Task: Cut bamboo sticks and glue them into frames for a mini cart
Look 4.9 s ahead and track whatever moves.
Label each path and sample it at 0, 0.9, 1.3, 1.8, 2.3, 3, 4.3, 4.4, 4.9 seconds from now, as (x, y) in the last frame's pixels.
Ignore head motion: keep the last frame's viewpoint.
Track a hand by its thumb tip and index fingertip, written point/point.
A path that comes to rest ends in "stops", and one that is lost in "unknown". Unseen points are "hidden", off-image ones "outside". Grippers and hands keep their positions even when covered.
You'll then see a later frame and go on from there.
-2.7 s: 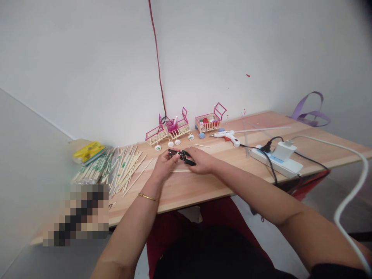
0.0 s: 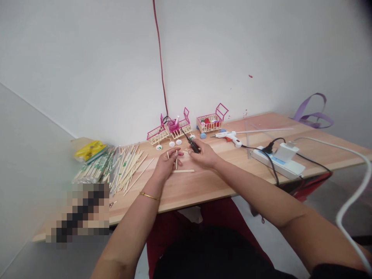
black cutting pliers: (192, 143) (184, 152) (183, 152) (184, 153) (184, 153) (191, 143) (186, 147) stops
short bamboo stick pieces: (174, 157) (173, 156) (173, 155) (173, 155) (174, 156) (170, 153) (168, 153) (170, 154) (174, 156)
left hand: (180, 153)/(180, 148) (180, 153)/(179, 155) (181, 154)/(181, 155) (181, 154)/(181, 155) (180, 155)/(181, 156) (176, 151)/(176, 151) (173, 151)/(171, 156) (176, 154)/(175, 157) (178, 158)/(178, 155)
right hand: (189, 152)/(187, 145) (190, 162)/(186, 149) (190, 162)/(186, 146) (191, 162)/(185, 148) (191, 162)/(188, 152) (193, 153)/(190, 145) (191, 158)/(188, 148) stops

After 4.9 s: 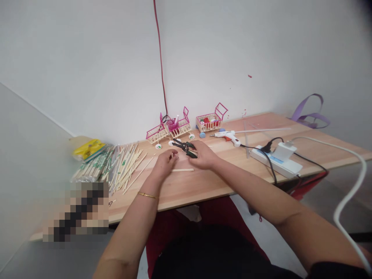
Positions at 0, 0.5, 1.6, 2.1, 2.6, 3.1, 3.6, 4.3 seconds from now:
left hand: (177, 157)/(177, 154) (172, 152)/(173, 148) (176, 156)/(175, 159) (178, 158)/(178, 161) (178, 158)/(177, 162) (178, 157)/(175, 163) (178, 158)/(177, 163) (179, 156)/(183, 155)

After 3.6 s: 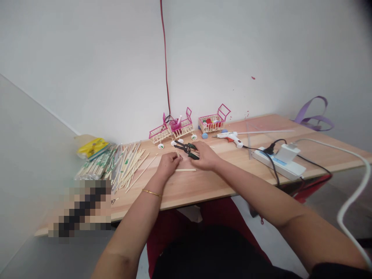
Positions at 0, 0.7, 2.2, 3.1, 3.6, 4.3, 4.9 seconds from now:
left hand: (181, 158)/(179, 162) (182, 156)/(186, 155) (178, 157)/(178, 160) (180, 154)/(181, 154) (183, 154)/(184, 155) stops

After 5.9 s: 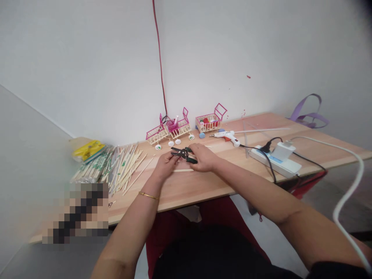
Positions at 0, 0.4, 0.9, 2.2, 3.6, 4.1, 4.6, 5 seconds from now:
black cutting pliers: (184, 154) (184, 153) (189, 143) (203, 148) stops
short bamboo stick pieces: (175, 153) (175, 150) (174, 154) (173, 157) (182, 158) stops
left hand: (180, 155)/(181, 158) (179, 154)/(179, 155) (176, 152)/(178, 154) (173, 150)/(173, 151) (183, 162)/(185, 163) (183, 163)/(184, 166) stops
right hand: (191, 163)/(189, 153) (189, 162)/(189, 153) (192, 153)/(192, 144) (183, 164)/(181, 162) (182, 158)/(182, 158) (182, 160)/(183, 160) stops

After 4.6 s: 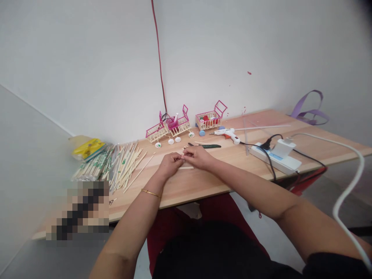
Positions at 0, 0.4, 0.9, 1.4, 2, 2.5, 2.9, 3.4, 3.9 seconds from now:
black cutting pliers: (203, 146) (203, 146) (203, 146) (203, 146) (196, 151) (200, 148) (194, 142) (190, 151) (189, 153)
left hand: (183, 160)/(184, 163) (183, 161)/(184, 163) (183, 161)/(184, 163) (186, 158)/(188, 157) (181, 152)/(181, 154) (181, 153)/(182, 155) (183, 156)/(185, 156) (186, 159)/(187, 160) (185, 159)/(187, 161)
right hand: (182, 158)/(183, 158) (182, 158)/(184, 159) (182, 158)/(184, 159) (183, 155)/(184, 157) (196, 159)/(202, 147) (201, 155)/(203, 145) (197, 151)/(189, 139) (191, 157)/(185, 148) (195, 158)/(184, 149)

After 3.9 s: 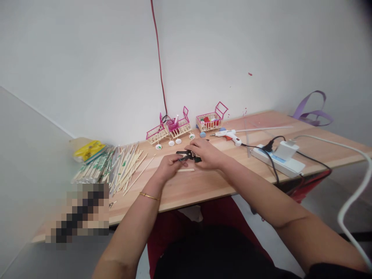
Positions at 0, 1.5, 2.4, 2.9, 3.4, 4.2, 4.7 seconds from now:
left hand: (185, 161)/(188, 163) (186, 164)/(187, 169) (187, 168)/(188, 169) (187, 169)/(188, 171) (187, 169)/(188, 171) (186, 164)/(187, 163) (184, 159)/(184, 159)

